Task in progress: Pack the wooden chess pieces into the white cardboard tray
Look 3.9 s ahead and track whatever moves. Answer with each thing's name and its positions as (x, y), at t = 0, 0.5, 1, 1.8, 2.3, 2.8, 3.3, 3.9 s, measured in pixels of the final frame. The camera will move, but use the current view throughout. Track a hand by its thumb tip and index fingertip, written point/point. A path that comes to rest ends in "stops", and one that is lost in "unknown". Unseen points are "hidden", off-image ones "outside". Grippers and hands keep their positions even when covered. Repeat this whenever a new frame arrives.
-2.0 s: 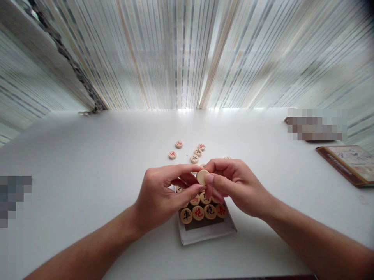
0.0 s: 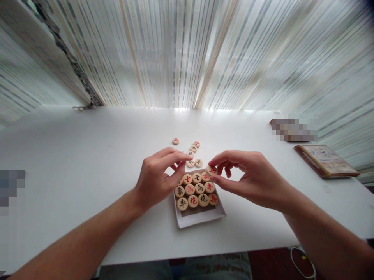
round wooden chess piece with red character: (212, 170) (217, 200) (215, 200) stops
left hand: (184, 163)/(194, 163) (184, 163)/(194, 163) (184, 164)/(194, 164) (175, 152)/(180, 149) (165, 144)/(169, 142) (167, 146)/(171, 144) stops
right hand: (209, 177)/(209, 172) (219, 203)/(216, 202) (216, 203)/(213, 204) (218, 135)/(220, 140) (220, 136)/(220, 140) (218, 138)/(218, 144) stops

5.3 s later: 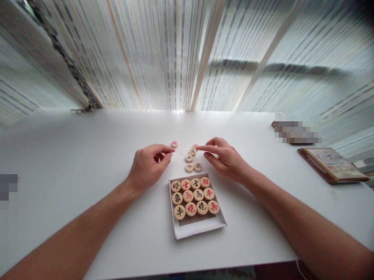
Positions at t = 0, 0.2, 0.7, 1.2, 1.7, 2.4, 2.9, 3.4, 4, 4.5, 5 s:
round wooden chess piece with black character: (192, 152) (193, 151) (204, 162) (207, 155) (197, 167) (195, 171) (194, 168) (195, 168) (197, 169) stops
left hand: (172, 154)/(174, 152) (172, 154)/(175, 153) (171, 154)/(175, 153) (172, 156)/(176, 154) (196, 172)/(194, 166) (196, 173)/(199, 171) (196, 171)/(199, 162) (200, 174)/(198, 162) (197, 179)/(206, 170) (198, 177)/(200, 167) (201, 182)/(204, 170)
right hand: (207, 152)/(195, 149) (205, 154)/(192, 151) (207, 164)/(198, 159) (205, 157)/(202, 154) (198, 167)/(196, 159) (193, 181)/(197, 171) (196, 168)/(195, 163) (196, 173)/(193, 163) (195, 180)/(199, 172) (195, 183)/(196, 168) (195, 178)/(196, 171)

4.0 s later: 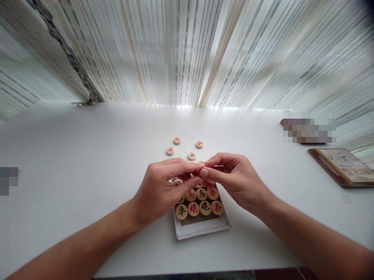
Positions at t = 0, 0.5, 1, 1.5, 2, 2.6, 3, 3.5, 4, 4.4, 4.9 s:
left hand: (201, 178)/(211, 169) (202, 176)/(204, 165) (206, 182)/(209, 169) (199, 175)/(201, 167) (200, 173)/(200, 165) (202, 174)/(199, 159) (204, 176)/(200, 159) (202, 173)/(199, 160) (205, 179)/(202, 161) (205, 179)/(207, 163) (206, 181)/(208, 164)
right hand: (199, 179)/(203, 170) (199, 182)/(200, 166) (200, 177)/(201, 170) (199, 178)/(202, 164) (200, 178)/(201, 163) (201, 180)/(199, 159) (200, 179)/(196, 159) (200, 175)/(195, 159) (202, 169)/(196, 170) (199, 182)/(198, 167) (203, 173)/(204, 175)

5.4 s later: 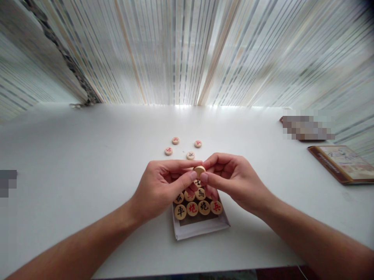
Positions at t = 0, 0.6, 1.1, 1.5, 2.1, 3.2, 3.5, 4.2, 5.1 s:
round wooden chess piece with black character: (199, 172) (200, 172) (200, 173) (199, 168) (198, 168) (200, 181) (191, 210) (183, 228) (182, 228)
left hand: (201, 176)/(208, 165) (203, 177)/(208, 165) (203, 174)/(207, 166) (207, 175)/(203, 165) (204, 176)/(198, 162) (184, 155)/(187, 161) (186, 157)/(189, 163) stops
right hand: (196, 186)/(201, 174) (197, 178)/(200, 175) (193, 190)/(199, 173) (199, 175)/(197, 171) (199, 175)/(194, 168) (198, 192)/(195, 180) (191, 217)/(188, 210) (186, 238)/(187, 231) (195, 237)/(189, 239)

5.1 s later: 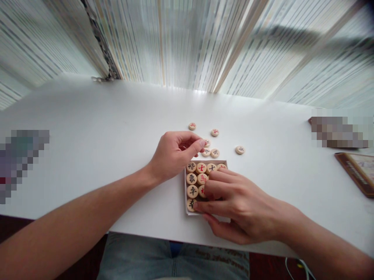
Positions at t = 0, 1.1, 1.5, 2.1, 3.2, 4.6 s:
round wooden chess piece with black character: (214, 153) (214, 153) (215, 152) (240, 131) (220, 151) (220, 152)
left hand: (207, 142)/(209, 148) (197, 142)/(199, 141) (198, 143)/(200, 143) (196, 143)/(199, 142) (219, 159)/(224, 151) (224, 159)/(222, 150)
right hand: (205, 214)/(198, 215) (214, 152)/(213, 146) (215, 152)/(210, 149) (236, 130)/(236, 128) (219, 161)/(220, 151) (217, 165)/(214, 148)

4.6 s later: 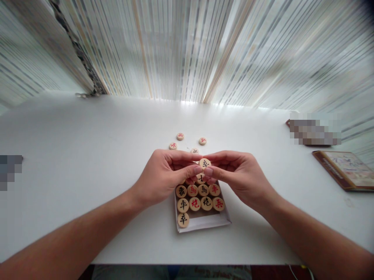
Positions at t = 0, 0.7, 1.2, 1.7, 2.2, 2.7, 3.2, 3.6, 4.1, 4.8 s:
round wooden chess piece with black character: (205, 164) (206, 169) (205, 166) (210, 173) (207, 172) (205, 166) (205, 164) (206, 162) (204, 166) (206, 169)
left hand: (210, 171)/(208, 160) (208, 179)/(213, 164) (208, 176)/(209, 159) (208, 181)/(219, 169) (211, 187)/(212, 167) (206, 173)/(207, 165) (210, 174)/(207, 157) (211, 172)/(206, 159) (211, 179)/(210, 160) (211, 181)/(215, 163)
right hand: (203, 177)/(201, 159) (204, 170)/(206, 171) (201, 183)/(204, 166) (204, 187)/(214, 173) (203, 179)/(209, 174) (203, 179)/(206, 165) (205, 173)/(203, 157) (205, 177)/(202, 157) (205, 170)/(200, 171) (207, 168)/(202, 175)

